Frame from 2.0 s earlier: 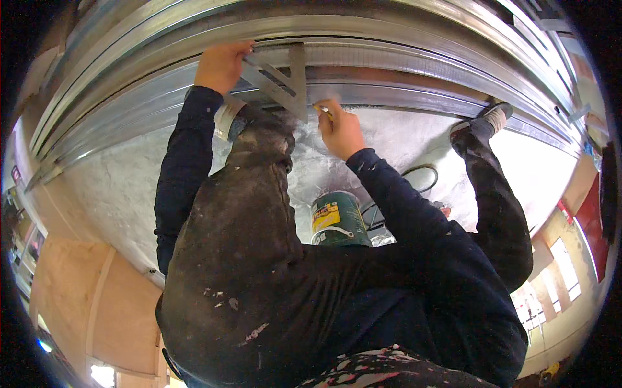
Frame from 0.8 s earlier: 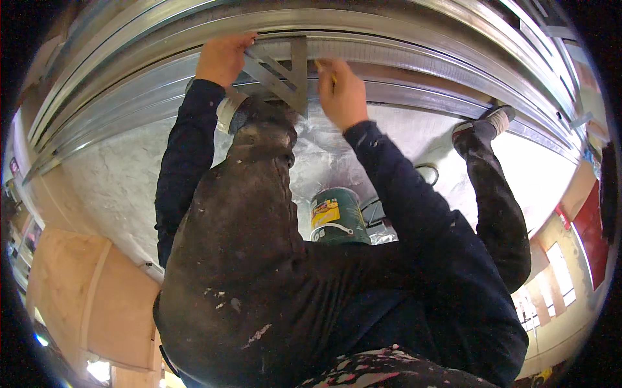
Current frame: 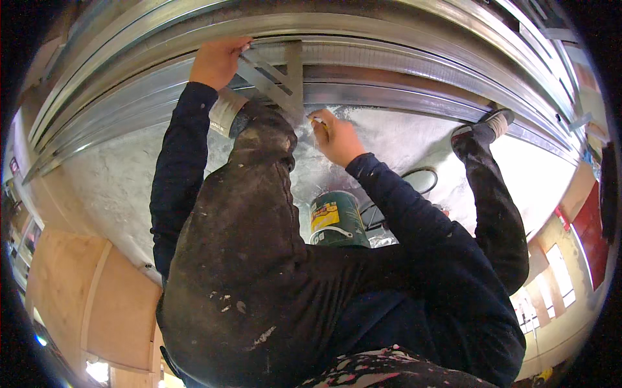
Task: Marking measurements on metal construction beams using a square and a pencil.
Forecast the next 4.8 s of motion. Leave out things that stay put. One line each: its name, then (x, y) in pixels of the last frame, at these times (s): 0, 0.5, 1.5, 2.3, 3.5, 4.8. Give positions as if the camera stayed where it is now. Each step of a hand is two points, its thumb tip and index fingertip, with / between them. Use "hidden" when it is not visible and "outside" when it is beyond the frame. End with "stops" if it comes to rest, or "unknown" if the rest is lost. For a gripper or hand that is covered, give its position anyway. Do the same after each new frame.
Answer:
yellow pencil: (317, 119) (324, 74) (314, 67) (314, 143) (318, 112) (318, 48)
right hand: (318, 126)/(316, 118) (320, 72)/(319, 67) (312, 73)/(312, 68) (316, 149)/(316, 141) (317, 117)/(315, 109) (314, 47)/(313, 41)

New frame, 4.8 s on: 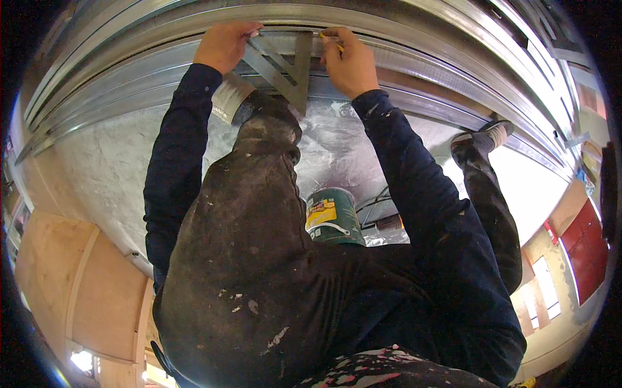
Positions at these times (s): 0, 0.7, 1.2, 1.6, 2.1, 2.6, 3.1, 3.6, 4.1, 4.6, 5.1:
yellow pencil: (331, 42) (323, 85) (317, 100) (327, 117) (324, 117) (323, 45) (326, 64) (321, 130) (323, 146) (325, 132) (319, 29)
left hand: (242, 35)/(259, 25) (246, 37)/(257, 30) (247, 36)/(256, 28) (243, 33)/(252, 25) stops
right hand: (328, 40)/(327, 35) (320, 83)/(320, 82) (314, 102)/(314, 96) (326, 123)/(325, 115) (324, 123)/(322, 115) (317, 50)/(318, 46) (323, 67)/(323, 65) (316, 131)/(316, 124) (322, 150)/(320, 145) (321, 134)/(321, 128) (313, 32)/(316, 28)

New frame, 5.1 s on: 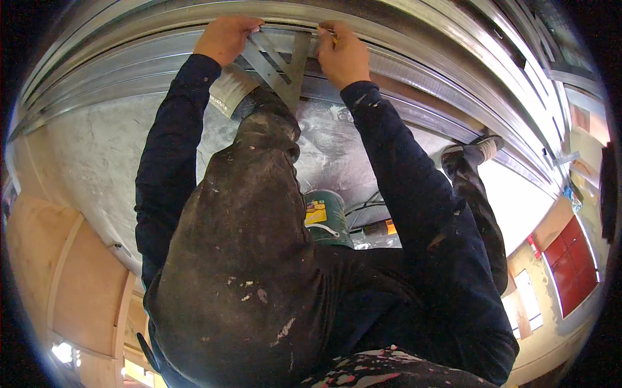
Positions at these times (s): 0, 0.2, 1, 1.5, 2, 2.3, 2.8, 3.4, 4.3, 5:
metal triangular square: (284, 65) (282, 66) (275, 65) (277, 65) (278, 65) (269, 63) (273, 63) (274, 64) (265, 61) (309, 67)
yellow pencil: (328, 33) (306, 91) (322, 118) (320, 96) (301, 100) (308, 145) (317, 126) (322, 43) (341, 29) (396, 47)
left hand: (248, 29)/(260, 23) (245, 31)/(258, 24) (243, 29)/(252, 22) (242, 31)/(254, 23) (244, 30)/(255, 25) (238, 27)/(246, 21) (239, 28)/(248, 22) (238, 27)/(249, 21) (231, 25)/(239, 19) (273, 32)/(285, 26)
right hand: (322, 35)/(325, 32) (305, 93)/(308, 90) (321, 124)/(320, 117) (317, 98)/(320, 92) (304, 101)/(305, 97) (312, 150)/(311, 143) (317, 132)/(316, 125) (317, 47)/(318, 44) (335, 58)/(339, 32) (384, 77)/(392, 52)

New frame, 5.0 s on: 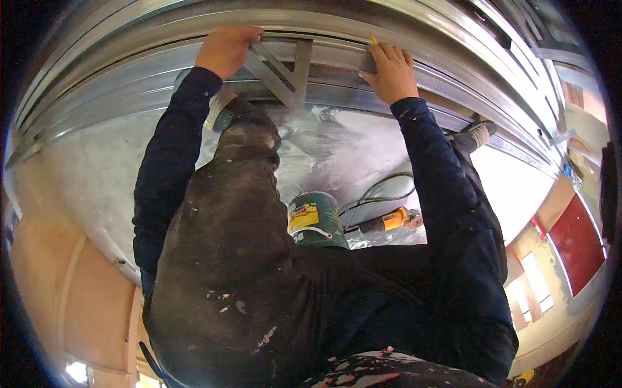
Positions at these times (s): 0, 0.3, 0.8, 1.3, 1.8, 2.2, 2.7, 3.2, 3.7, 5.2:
metal triangular square: (287, 71) (301, 72) (297, 73) (297, 74) (297, 74) (302, 73) (301, 74) (294, 73) (296, 73) (299, 74)
yellow pencil: (374, 41) (386, 74) (345, 85) (334, 74) (329, 70) (337, 46) (321, 112) (317, 112) (320, 113) (342, 47)
left hand: (247, 39)/(259, 32) (265, 39)/(275, 32) (264, 37)/(273, 30) unknown
right hand: (365, 73)/(370, 46) (365, 91)/(373, 75) (341, 87)/(343, 76) (332, 75)/(336, 67) (333, 73)/(334, 67) (338, 51)/(341, 45) (319, 120)/(320, 110) (315, 117)/(315, 108) (316, 116)/(317, 107) (338, 49)/(339, 46)

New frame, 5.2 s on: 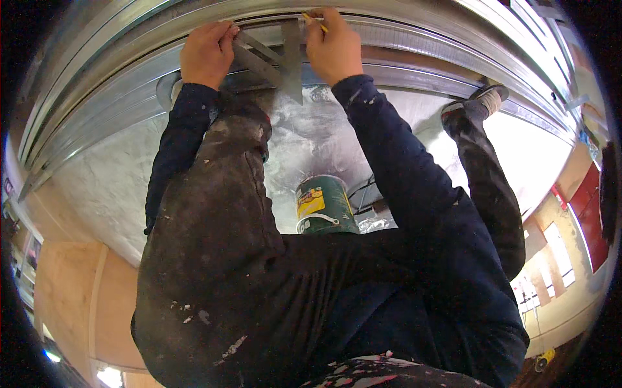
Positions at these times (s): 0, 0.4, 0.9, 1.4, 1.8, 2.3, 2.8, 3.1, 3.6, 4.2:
metal triangular square: (277, 59) (274, 59) (269, 61) (269, 60) (269, 60) (271, 61) (270, 61) (269, 61) (269, 62) (264, 60)
yellow pencil: (315, 22) (308, 94) (304, 100) (304, 100) (304, 101) (313, 92) (308, 38) (317, 69) (309, 89) (301, 101)
left hand: (234, 29)/(229, 25) (228, 32)/(224, 29) (224, 32)/(221, 29) (224, 32)/(221, 28) (225, 32)/(221, 27) (223, 33)/(224, 28) (224, 33)/(224, 29) (223, 35)/(224, 31) (225, 34)/(223, 30) (216, 35)/(218, 29)
right hand: (310, 26)/(312, 22) (310, 99)/(306, 94) (296, 104)/(298, 95) (297, 103)/(299, 98) (297, 104)/(299, 99) (305, 91)/(306, 86) (301, 41)/(302, 38) (312, 68)/(313, 66) (310, 89)/(306, 85) (292, 105)/(295, 93)

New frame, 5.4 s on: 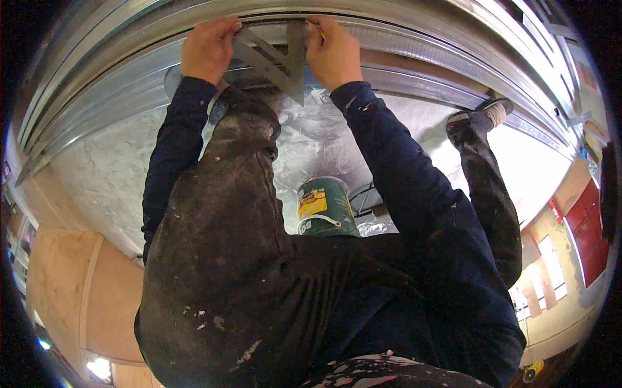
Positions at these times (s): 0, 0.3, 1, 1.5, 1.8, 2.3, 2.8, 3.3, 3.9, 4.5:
yellow pencil: (317, 29) (319, 79) (310, 94) (307, 95) (308, 95) (308, 95) (308, 96) (318, 25) (321, 64) (313, 94)
left hand: (235, 27)/(235, 22) (235, 29)/(236, 23) (226, 28)/(229, 24) (228, 28)/(228, 22) (229, 28)/(229, 23) (227, 29)/(230, 23) (227, 29)/(230, 23) (226, 29)/(230, 23) stops
right hand: (312, 29)/(314, 23) (315, 75)/(314, 70) (305, 97)/(304, 92) (299, 97)/(300, 91) (299, 97)/(301, 92) (299, 97)/(302, 94) (300, 97)/(303, 94) (311, 25)/(312, 22) (316, 61)/(315, 54) (313, 99)/(307, 88)

